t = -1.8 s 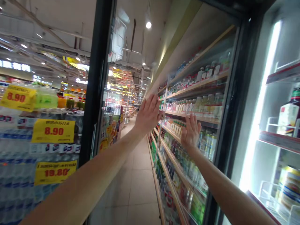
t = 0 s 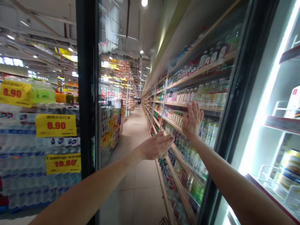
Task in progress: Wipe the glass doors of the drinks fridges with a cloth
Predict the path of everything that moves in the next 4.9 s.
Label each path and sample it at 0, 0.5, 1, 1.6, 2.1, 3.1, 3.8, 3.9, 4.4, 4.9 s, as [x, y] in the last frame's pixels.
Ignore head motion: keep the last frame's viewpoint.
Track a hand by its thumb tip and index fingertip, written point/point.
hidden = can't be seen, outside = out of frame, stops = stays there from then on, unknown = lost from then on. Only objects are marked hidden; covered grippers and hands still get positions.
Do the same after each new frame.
small pale cloth: [163, 143] [163, 120] [164, 118] [173, 134] [159, 112] [143, 101] [136, 105] [137, 107] [147, 130] [145, 101]
black-framed glass fridge door: [157, 119] [156, 119] [157, 119] [157, 117] [158, 118] [159, 113] [159, 115] [159, 116] [157, 115] [159, 117]
left hand: [167, 144]/[172, 137] [169, 132]/[173, 122] [172, 130]/[175, 120] [177, 141]/[182, 133] [163, 128]/[169, 117] [153, 115]/[155, 103] [147, 119]/[150, 107] [145, 120]/[147, 108] [148, 130]/[153, 122] [154, 115]/[156, 101]

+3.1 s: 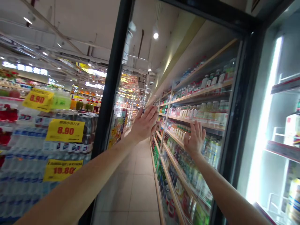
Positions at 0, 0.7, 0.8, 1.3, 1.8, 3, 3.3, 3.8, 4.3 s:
small pale cloth: [151, 117] [146, 121] [147, 123] [153, 145] [154, 117] [207, 132] [183, 128] [193, 144] [191, 155]
black-framed glass fridge door: [164, 128] [164, 131] [164, 131] [163, 130] [165, 133] [160, 130] stops
left hand: [159, 130]/[162, 120] [154, 134]/[157, 123] [152, 134]/[155, 124] [154, 145]/[159, 137] [160, 131]/[163, 118] [157, 133]/[157, 118] [154, 135]/[154, 121] [158, 148]/[162, 136] [161, 154]/[164, 141]

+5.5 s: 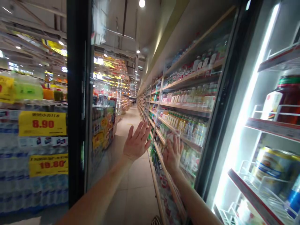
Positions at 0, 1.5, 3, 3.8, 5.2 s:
small pale cloth: [173, 139] [184, 139] [204, 111] [154, 99] [163, 120]
left hand: [151, 139]/[152, 127] [150, 139]/[152, 126] [136, 126]/[134, 111] stops
right hand: [169, 148]/[170, 138] [180, 145]/[180, 135] [195, 114]/[199, 105] [159, 109]/[155, 98] [162, 132]/[160, 122]

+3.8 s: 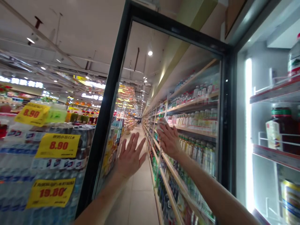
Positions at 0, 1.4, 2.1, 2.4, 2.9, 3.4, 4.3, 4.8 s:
small pale cloth: [162, 126] [171, 146] [192, 161] [181, 168] [189, 175] [186, 174] [180, 169] [209, 160]
black-framed glass fridge door: [160, 142] [159, 144] [161, 145] [160, 145] [161, 145] [160, 147] [153, 151] [154, 153]
left hand: [147, 152]/[146, 139] [146, 152]/[145, 139] [146, 152]/[146, 138] [146, 152]/[146, 139] [146, 153]/[146, 139] [144, 179]/[146, 165] [145, 179]/[144, 162] [143, 176]/[143, 159]
right hand: [167, 136]/[163, 126] [171, 159]/[169, 148] [182, 171]/[184, 160] [175, 182]/[173, 170] [182, 184]/[182, 172] [182, 183]/[180, 171] [179, 185]/[176, 173] [201, 169]/[203, 157]

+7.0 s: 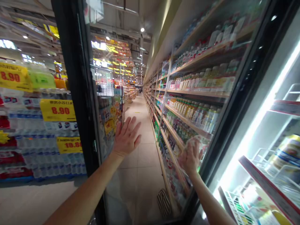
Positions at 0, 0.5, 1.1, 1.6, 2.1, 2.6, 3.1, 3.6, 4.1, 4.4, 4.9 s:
small pale cloth: [194, 145] [194, 137] [171, 128] [180, 123] [203, 115] [204, 115] [203, 108] [191, 102] [187, 97] [193, 97] [221, 91]
black-framed glass fridge door: [158, 109] [159, 108] [157, 106] [156, 105] [158, 104] [158, 104] [159, 105] [160, 105] [161, 103] [162, 102] [158, 97]
left hand: [139, 134]/[140, 123] [139, 135]/[141, 123] [139, 136]/[140, 123] [139, 136]/[140, 124] [140, 137]/[141, 124] [139, 136]/[140, 124] [140, 137]/[141, 125] [127, 125]/[122, 110] unknown
right hand: [181, 151]/[184, 142] [181, 143]/[186, 133] [173, 137]/[173, 127] [177, 133]/[176, 123] [191, 125]/[194, 115] [190, 124]/[194, 113] [189, 118]/[194, 106] [181, 114]/[185, 101] [172, 113]/[176, 99] [180, 109]/[182, 97] [206, 99]/[211, 87]

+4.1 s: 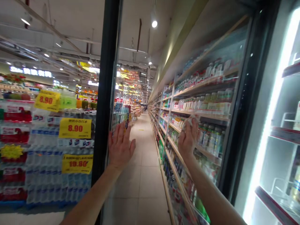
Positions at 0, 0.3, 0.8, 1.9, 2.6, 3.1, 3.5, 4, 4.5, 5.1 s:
small pale cloth: [191, 123] [196, 122] [221, 118] [214, 95] [175, 89] [184, 89] [171, 93] [190, 90] [175, 95] [178, 103]
black-framed glass fridge door: [168, 128] [168, 127] [165, 123] [168, 118] [170, 119] stops
right hand: [178, 136]/[181, 125] [186, 133]/[186, 122] [209, 124]/[212, 113] [202, 102]/[205, 91] [176, 103]/[171, 93] [178, 102]/[175, 92] [170, 108]/[164, 99] [178, 106]/[177, 95] [170, 111]/[167, 100] [175, 116]/[173, 104]

